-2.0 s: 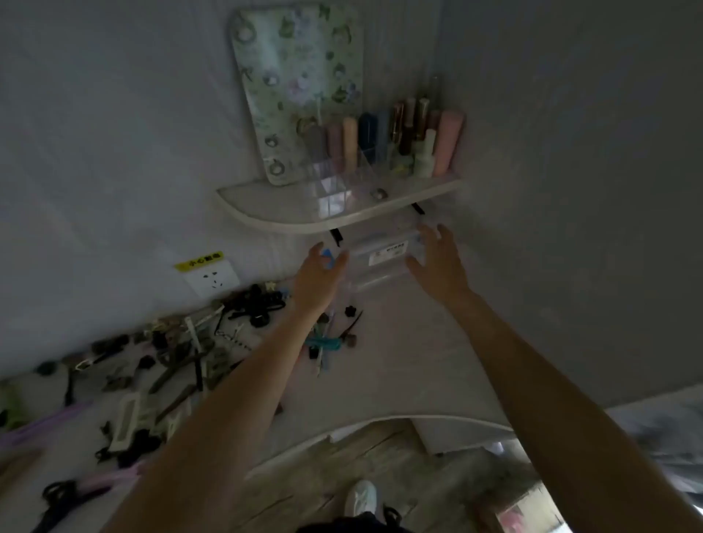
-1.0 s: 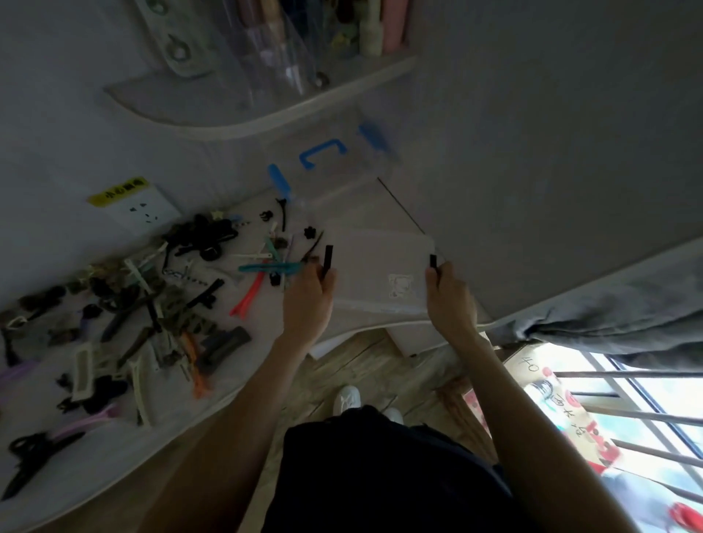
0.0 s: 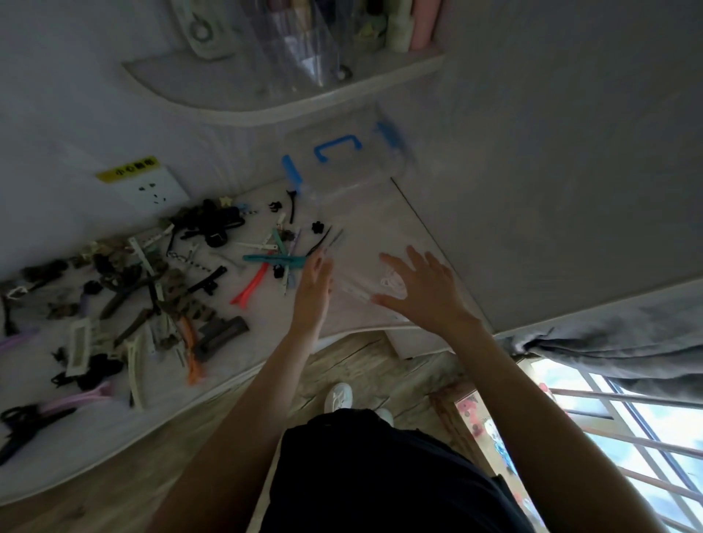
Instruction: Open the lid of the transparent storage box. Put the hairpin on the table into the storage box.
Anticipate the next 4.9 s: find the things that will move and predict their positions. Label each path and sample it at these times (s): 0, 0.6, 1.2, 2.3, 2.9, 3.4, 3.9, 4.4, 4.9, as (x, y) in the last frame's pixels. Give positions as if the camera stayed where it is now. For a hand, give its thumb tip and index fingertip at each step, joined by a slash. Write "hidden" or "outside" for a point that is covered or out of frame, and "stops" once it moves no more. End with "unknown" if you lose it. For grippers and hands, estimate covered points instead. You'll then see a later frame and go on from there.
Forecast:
clear box with black latches: (379, 269) (413, 267) (406, 269) stops
clear storage box with blue latches: (343, 167) (343, 167) (343, 167) (323, 199) (332, 189) (329, 181) (340, 183) stops
clear lid with blue handle: (338, 149) (338, 149) (338, 149) (326, 179) (337, 166) (405, 141) (409, 147) stops
left hand: (331, 258)/(323, 250) (381, 258)/(362, 226) (295, 196)/(290, 191) (269, 198)/(267, 190) (279, 201)/(282, 195) (280, 193)/(277, 184) (315, 210)/(283, 175) (241, 259)/(231, 246) (228, 352)/(197, 313)
right hand: (374, 294)/(383, 253) (477, 265)/(469, 245) (365, 202)/(361, 168) (387, 165)/(384, 158) (345, 203)/(340, 187) (413, 176)/(422, 160) (419, 192)/(432, 153) (317, 268)/(312, 242) (262, 278)/(277, 263)

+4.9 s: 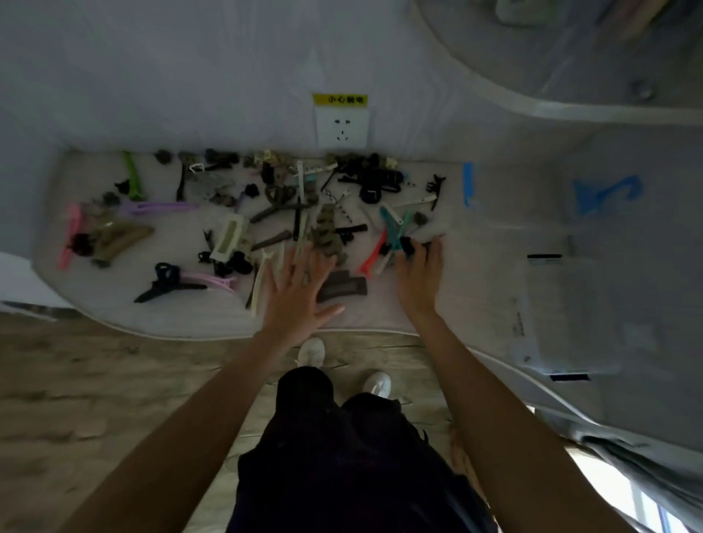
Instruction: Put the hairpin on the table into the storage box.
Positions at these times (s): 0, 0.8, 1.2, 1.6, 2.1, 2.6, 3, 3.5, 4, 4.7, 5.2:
clear storage box with blue latches: (522, 198) (522, 198) (522, 198) (522, 198) (522, 198) (522, 198) (506, 213) (513, 219) stops
cream rectangular claw clip: (227, 237) (227, 237) (228, 231) (230, 225) (324, 192) (505, 188) (502, 210) (502, 210) (502, 210) (502, 210) hidden
large black claw clip: (370, 176) (355, 177) (336, 181) (331, 179) (407, 204) (575, 190) (531, 187) (486, 225) stops
olive wavy claw clip: (327, 231) (327, 231) (327, 231) (327, 231) (327, 231) (327, 231) (327, 231) (313, 218) (299, 205) (269, 207) (467, 185)
gray-brown rectangular claw clip: (343, 287) (343, 287) (343, 287) (343, 287) (343, 287) (343, 287) (343, 287) (321, 280) (298, 273) (343, 242) (534, 216)
left hand: (343, 305)/(330, 256) (305, 271)/(296, 226) (263, 236)/(252, 210) (238, 233)/(231, 206) (333, 195)/(321, 162) (506, 187)/(492, 159) (481, 219)/(466, 179) (325, 213)/(319, 196) (299, 214)/(282, 188) (281, 213)/(261, 206) (489, 193)/(476, 180)
right hand: (398, 252)/(412, 243) (360, 185)/(384, 174) (341, 201)/(361, 170) (322, 193)/(331, 162) (410, 201)/(417, 200) (591, 182)/(593, 191) (529, 175)/(546, 178) (380, 216)/(375, 202) (304, 276)/(299, 255) (340, 236)/(351, 225) (546, 221)/(556, 207)

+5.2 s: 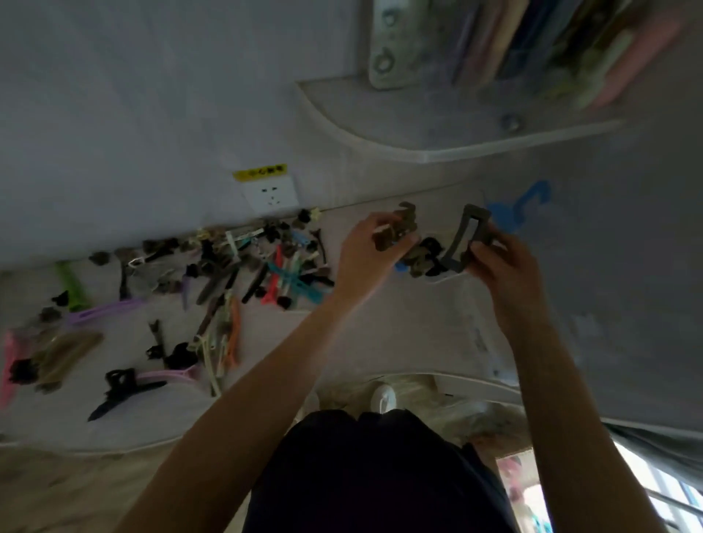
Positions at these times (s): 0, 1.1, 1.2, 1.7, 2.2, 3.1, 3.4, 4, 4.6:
olive wavy claw clip: (398, 225) (449, 237) (449, 237) (449, 237) hidden hidden hidden hidden hidden
dark brown looped claw clip: (216, 279) (216, 279) (216, 279) (215, 279) (58, 341) (126, 320) (331, 262) (428, 250) (410, 244)
large tan claw clip: (66, 354) (66, 354) (66, 354) (66, 354) (127, 327) (244, 277) (404, 259) (482, 214) (465, 226)
left hand: (415, 234)/(400, 222) (224, 295)/(213, 280) (208, 291)/(187, 274) (213, 287)/(201, 272) (53, 345)/(34, 337) (120, 317)/(109, 304) (322, 271)/(317, 253) (423, 242)/(414, 223) (411, 259)/(394, 219)
right hand: (473, 245)/(478, 231) (302, 297)/(289, 276) (276, 304)/(262, 279) (261, 287)/(260, 277) (103, 311)/(79, 297) (226, 292)/(254, 268) (391, 279)/(417, 251) (474, 225)/(500, 194) (425, 245)/(414, 239)

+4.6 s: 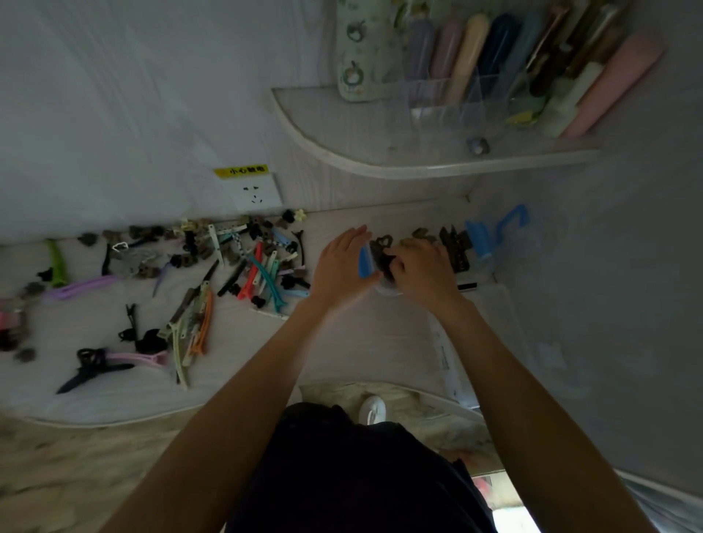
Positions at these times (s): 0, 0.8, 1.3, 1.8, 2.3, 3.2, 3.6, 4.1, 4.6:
large tan claw clip: (439, 242) (420, 254) stops
black looped claw clip: (86, 368) (86, 368) (86, 368) (97, 364) (57, 344) (426, 267) (419, 273) (399, 252) (396, 255)
silver wire claw clip: (136, 262) (136, 262) (139, 266) (181, 269) (200, 284) (471, 241) (463, 250) (454, 260) hidden
left hand: (381, 270)/(368, 229) (110, 315)/(100, 299) (38, 298)/(28, 281) (109, 375)/(111, 329) (71, 347)/(58, 326) (419, 269)/(432, 245) (417, 270)/(423, 247) (394, 238)/(395, 235) (413, 259)/(403, 259)
right hand: (394, 258)/(387, 251) (194, 290)/(180, 269) (132, 272)/(122, 256) (162, 279)/(167, 260) (174, 250)/(184, 269) (476, 251)/(465, 227) (457, 269)/(445, 263) (475, 255)/(461, 252) (418, 259)/(412, 239)

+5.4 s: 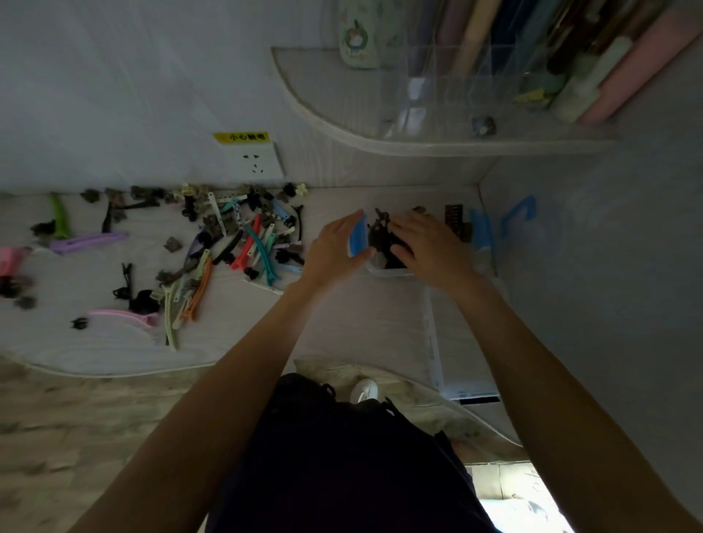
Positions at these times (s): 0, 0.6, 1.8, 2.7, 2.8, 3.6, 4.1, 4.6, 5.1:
silver ornate metal clip: hidden hidden (75, 255) (121, 240) (188, 233) (396, 248) (405, 243) (403, 241) (450, 234)
small black claw clip: (144, 302) (144, 302) (144, 303) (241, 256) (290, 265) (481, 237) (450, 210) hidden hidden
left hand: (371, 246)/(359, 206) (326, 232)/(327, 212) (92, 260)/(83, 244) (150, 245)/(148, 224) (210, 236)/(210, 215) (396, 262)/(397, 220) (404, 249)/(408, 236) (406, 245)/(399, 236) (453, 236)/(441, 229)
right hand: (392, 244)/(391, 222) (392, 236)/(382, 228) (152, 306)/(133, 286) (224, 262)/(234, 243) (275, 273)/(282, 251) (467, 243)/(485, 227) (448, 213)/(455, 200) (445, 261)/(440, 273) (491, 253)/(483, 235)

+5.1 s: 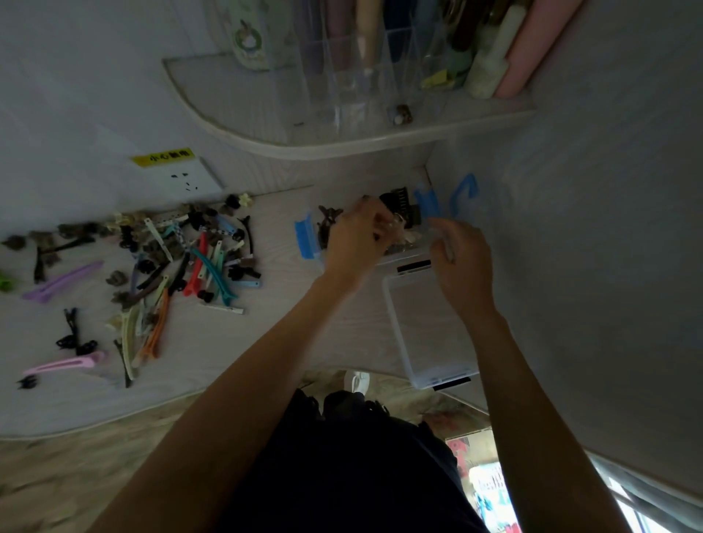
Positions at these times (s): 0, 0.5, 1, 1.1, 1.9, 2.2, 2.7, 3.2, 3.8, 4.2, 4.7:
silver ornate metal clip: (393, 226) (401, 238) (398, 231) (396, 233) (390, 251) stops
light pink long hair clip: (64, 365) (64, 365) (64, 365) (64, 365) (64, 365) (64, 365) (73, 321) (76, 324) (116, 354) (113, 335) (112, 330)
teal long hair clip: (214, 275) (214, 275) (214, 275) (214, 275) (214, 275) (214, 275) (208, 269) (217, 298) (162, 322) (172, 328) (170, 312)
orange long hair clip: (156, 326) (156, 326) (156, 326) (156, 326) (156, 326) (156, 326) (156, 326) (156, 326) (156, 326) (172, 318) (167, 308)
left hand: (398, 227)/(386, 222) (370, 238)/(383, 219) (377, 225)/(376, 217) (375, 226)/(378, 216) (207, 311)/(203, 293) (148, 372)/(96, 357) (86, 330)/(79, 350) (70, 332)/(60, 323) (101, 367)/(97, 365) (111, 346)/(108, 352) (129, 350)/(111, 349)
right hand: (437, 238)/(428, 221) (392, 238)/(405, 229) (396, 231)/(408, 224) (399, 227)/(398, 226) (277, 310)/(263, 289) (224, 324)/(219, 298) (213, 297)/(227, 284) (222, 307)/(233, 296) (164, 335)/(168, 319) (178, 325)/(167, 315) (170, 321)/(165, 305)

